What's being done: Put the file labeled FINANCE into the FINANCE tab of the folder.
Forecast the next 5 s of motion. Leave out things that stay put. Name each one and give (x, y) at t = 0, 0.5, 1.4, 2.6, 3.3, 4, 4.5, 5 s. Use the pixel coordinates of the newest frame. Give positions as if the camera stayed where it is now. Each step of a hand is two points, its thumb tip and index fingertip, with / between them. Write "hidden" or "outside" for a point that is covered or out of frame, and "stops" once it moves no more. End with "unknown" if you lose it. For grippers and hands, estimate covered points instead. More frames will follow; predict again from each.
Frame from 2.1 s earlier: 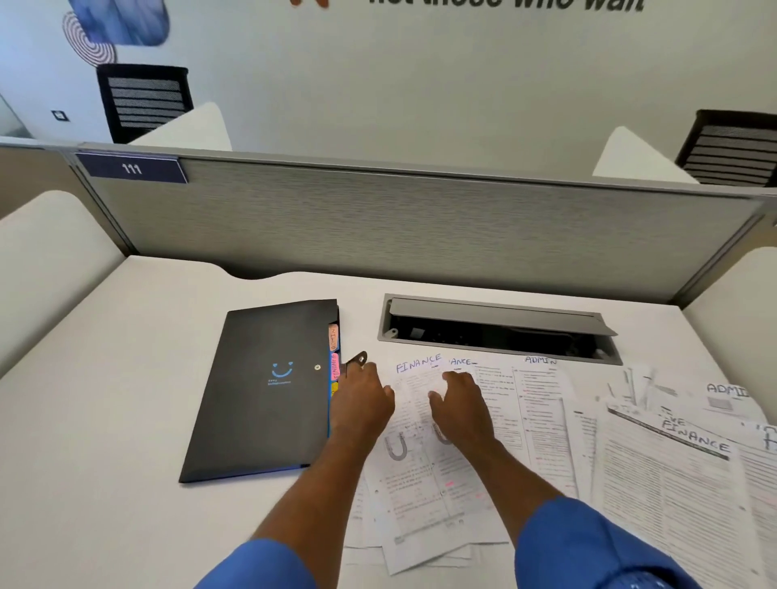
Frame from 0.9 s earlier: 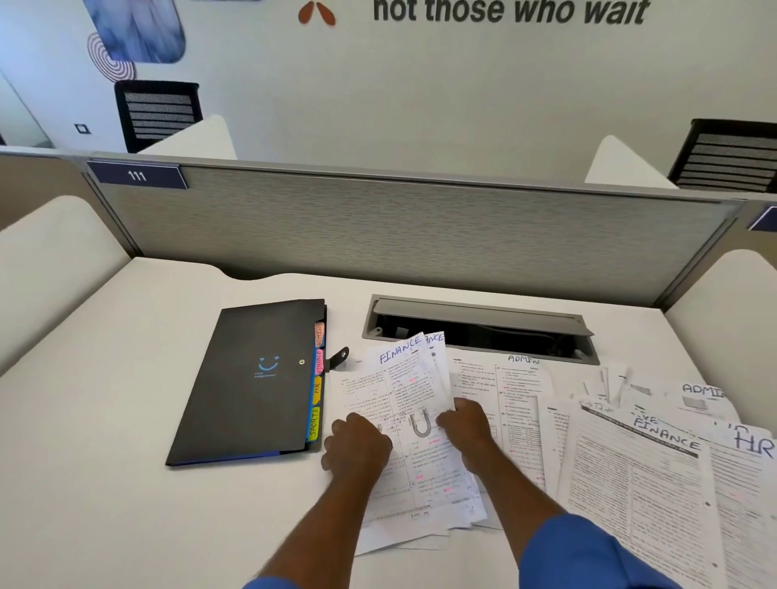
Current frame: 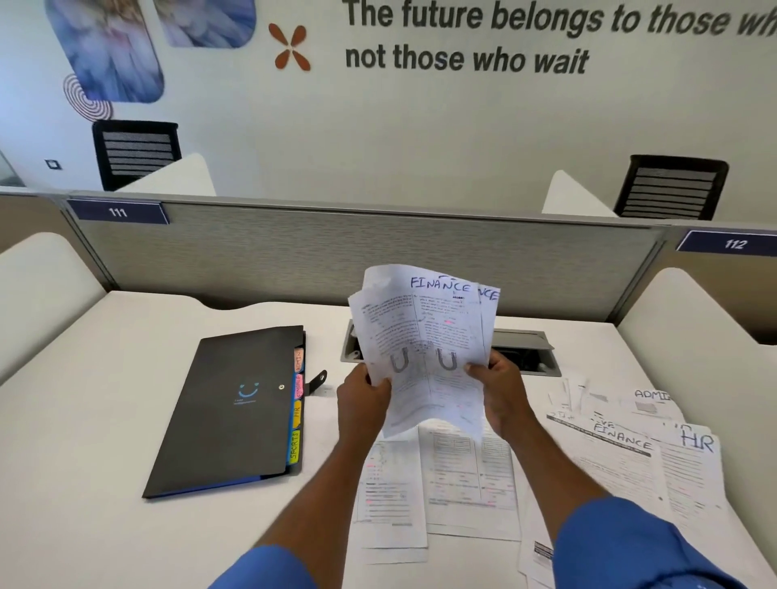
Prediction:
FINANCE papers with U-shaped diagrams: (424, 355) (432, 363) (381, 383) (359, 380) (361, 377) stops
left hand: (386, 378)/(383, 374) (381, 396)/(388, 391) (325, 404)/(339, 387) (303, 364)/(287, 365) (299, 366)/(290, 363) (301, 363)/(294, 364) (298, 365)/(297, 363) (296, 358)/(298, 358)
right hand: (460, 372)/(458, 351) (460, 392)/(459, 372) (417, 396)/(411, 390) (390, 393)/(386, 382) stops

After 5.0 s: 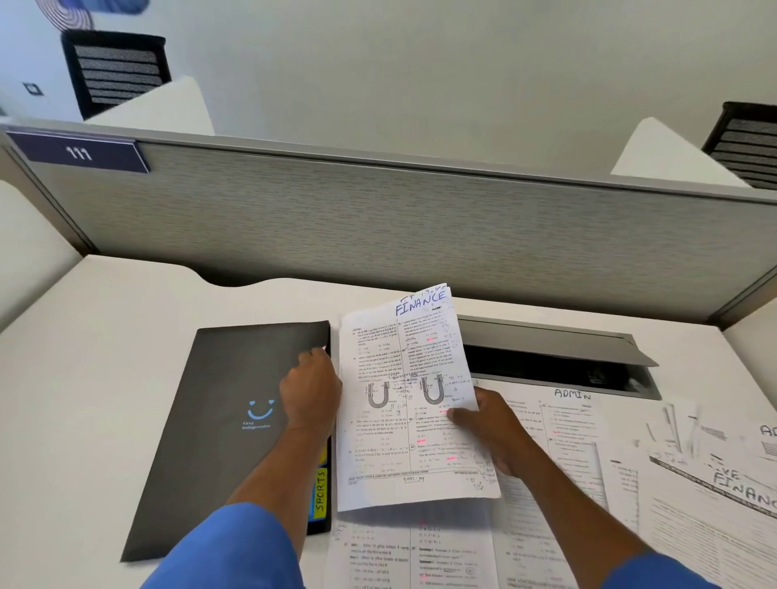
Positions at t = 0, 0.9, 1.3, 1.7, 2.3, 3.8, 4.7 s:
FINANCE papers with U-shaped diagrams: (408, 398) (373, 394) (356, 403) (339, 407) (335, 410) hidden hidden
black folder with colored tabs: (238, 432) (220, 415) (223, 423) (229, 422) (235, 423) (239, 425) (247, 425)
left hand: (320, 367)/(321, 366) (296, 362)/(294, 350) (291, 356)/(291, 352) (292, 366)/(300, 374) (299, 368)/(305, 381) (306, 370)/(308, 388) (392, 380)/(385, 357)
right hand: (446, 416)/(441, 401) (419, 412)/(408, 400) (397, 418)/(381, 407) (368, 410)/(357, 398) (339, 413)/(337, 397) (324, 431)/(313, 435) (416, 417)/(429, 401)

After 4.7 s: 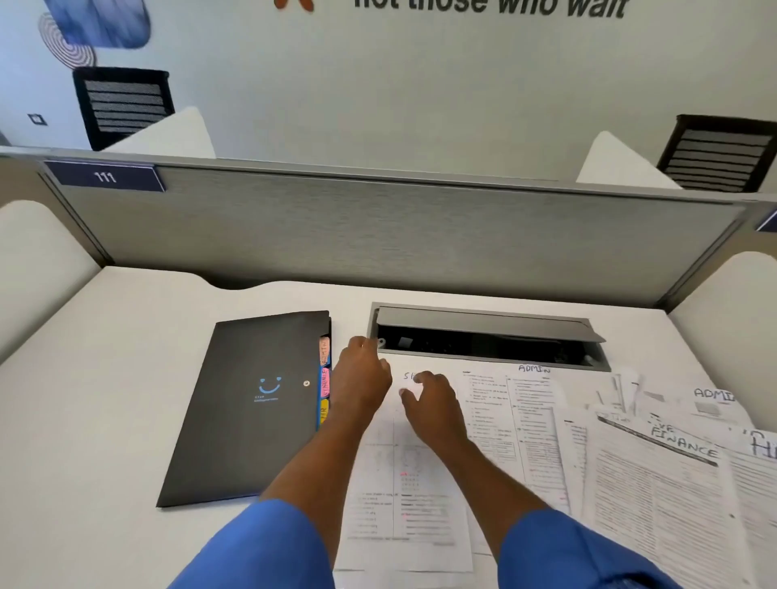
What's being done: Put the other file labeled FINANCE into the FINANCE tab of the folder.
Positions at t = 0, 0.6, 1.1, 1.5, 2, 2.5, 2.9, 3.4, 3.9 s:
FINANCE papers with black printed bands: (662, 504) (662, 504) (662, 504) (628, 523) (630, 516) (604, 482) (583, 391) (557, 388) (500, 382)
left hand: (380, 356)/(375, 338) (493, 417)/(476, 385) (574, 472)/(542, 439) (616, 483)/(572, 455) (617, 475)/(595, 449) (594, 447)/(581, 438) (568, 388)/(569, 381) (533, 406)/(531, 393) (463, 383)/(469, 372)
right hand: (402, 387)/(414, 376) (517, 428)/(536, 415) (620, 466)/(641, 459) (679, 494)/(731, 506) (711, 507)/(730, 495) (690, 470)/(695, 483) (653, 409)/(647, 382) (622, 418)/(618, 401) (556, 406)/(544, 387)

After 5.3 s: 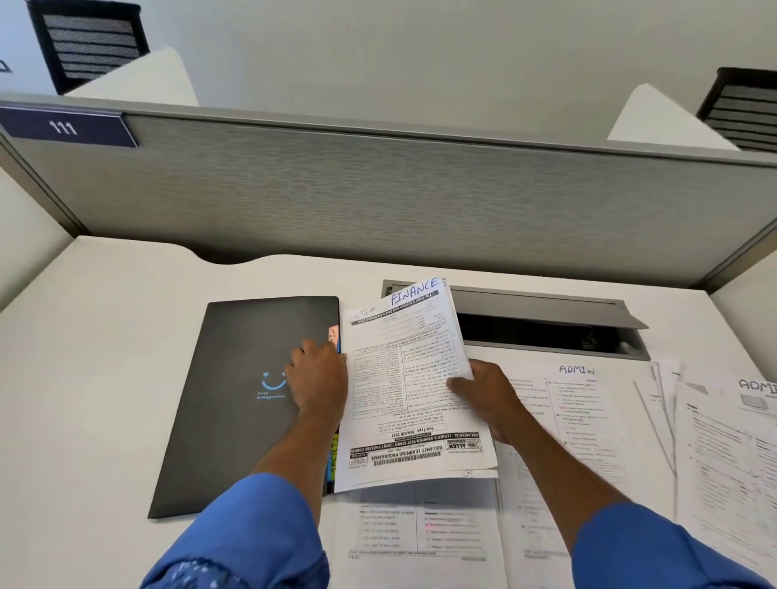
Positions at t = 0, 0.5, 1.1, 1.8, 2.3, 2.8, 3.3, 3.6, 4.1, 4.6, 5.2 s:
FINANCE papers with black printed bands: (409, 386) (406, 384) (405, 385) (410, 384) (410, 381) (393, 365) (378, 370) (374, 359) (368, 370) (365, 381) (353, 379)
left hand: (340, 352)/(326, 354) (334, 349)/(327, 353) (327, 349)/(327, 347) (337, 354)/(343, 337) (333, 351)/(333, 319) (311, 329)/(306, 306) (313, 327)/(307, 298) (316, 328)/(309, 300) (317, 331)/(309, 303) (314, 332)/(299, 299) (322, 329)/(303, 298)
right hand: (449, 384)/(441, 372) (448, 384)/(440, 372) (444, 386)/(436, 373) (450, 383)/(442, 371) (449, 378)/(441, 369) (435, 364)/(428, 354) (416, 366)/(406, 357) (413, 354)/(404, 347) (399, 367)/(389, 360) (394, 383)/(384, 374) (366, 367)/(373, 360)

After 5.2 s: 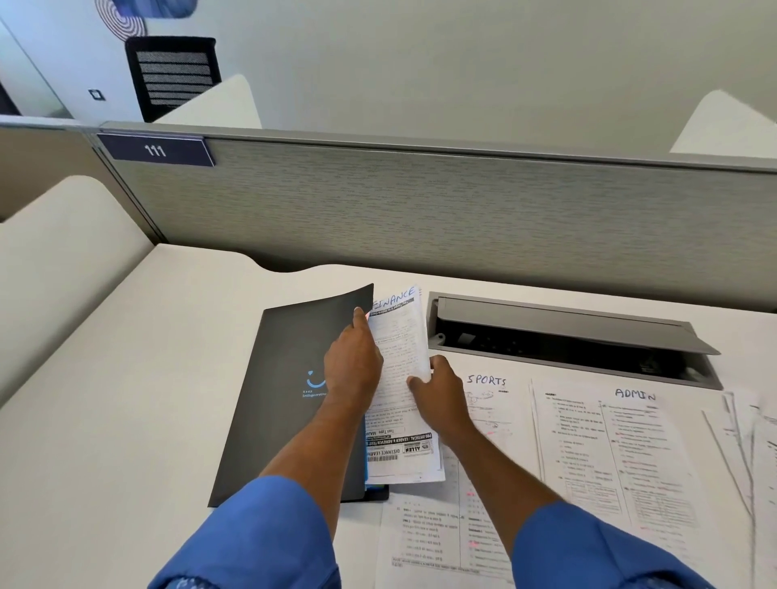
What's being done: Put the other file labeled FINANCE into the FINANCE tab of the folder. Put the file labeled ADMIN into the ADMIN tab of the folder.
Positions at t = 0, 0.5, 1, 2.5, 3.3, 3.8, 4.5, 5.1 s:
ADMIN papers: (617, 468) (617, 468) (617, 468) (617, 468) (617, 468) (617, 468) (616, 503) (637, 466)
left hand: (371, 337)/(353, 306) (376, 342)/(359, 310) (377, 342)/(358, 310) (425, 350)/(419, 328) (589, 454)/(566, 435) (612, 509)/(585, 482) (593, 502)/(579, 477) (590, 447)/(546, 426)
right hand: (412, 376)/(418, 370) (394, 378)/(388, 373) (398, 382)/(392, 370) (452, 374)/(456, 369) (675, 467)/(701, 468) (684, 491)/(700, 494) (678, 502)/(672, 491) (720, 477)/(702, 460)

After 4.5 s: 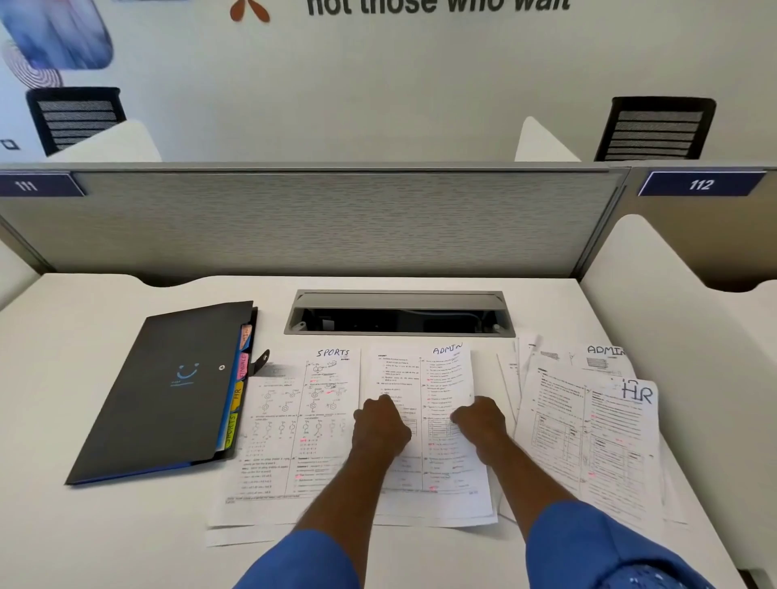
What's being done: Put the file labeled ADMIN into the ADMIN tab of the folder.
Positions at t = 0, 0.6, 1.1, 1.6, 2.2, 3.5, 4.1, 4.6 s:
ADMIN papers: (426, 431) (434, 397) (386, 383) (326, 368) (310, 357) (263, 364) stops
left hand: (391, 425)/(388, 412) (386, 383)/(361, 375) (328, 363)/(326, 353) (235, 381)/(242, 373) (224, 384)/(205, 381) (200, 365)/(198, 373) stops
right hand: (459, 417)/(462, 413) (473, 389)/(465, 380) (423, 384)/(416, 376) (359, 376)/(349, 362) (336, 366)/(326, 352) (272, 368)/(266, 357) (266, 358)/(263, 353) (255, 354)/(257, 348)

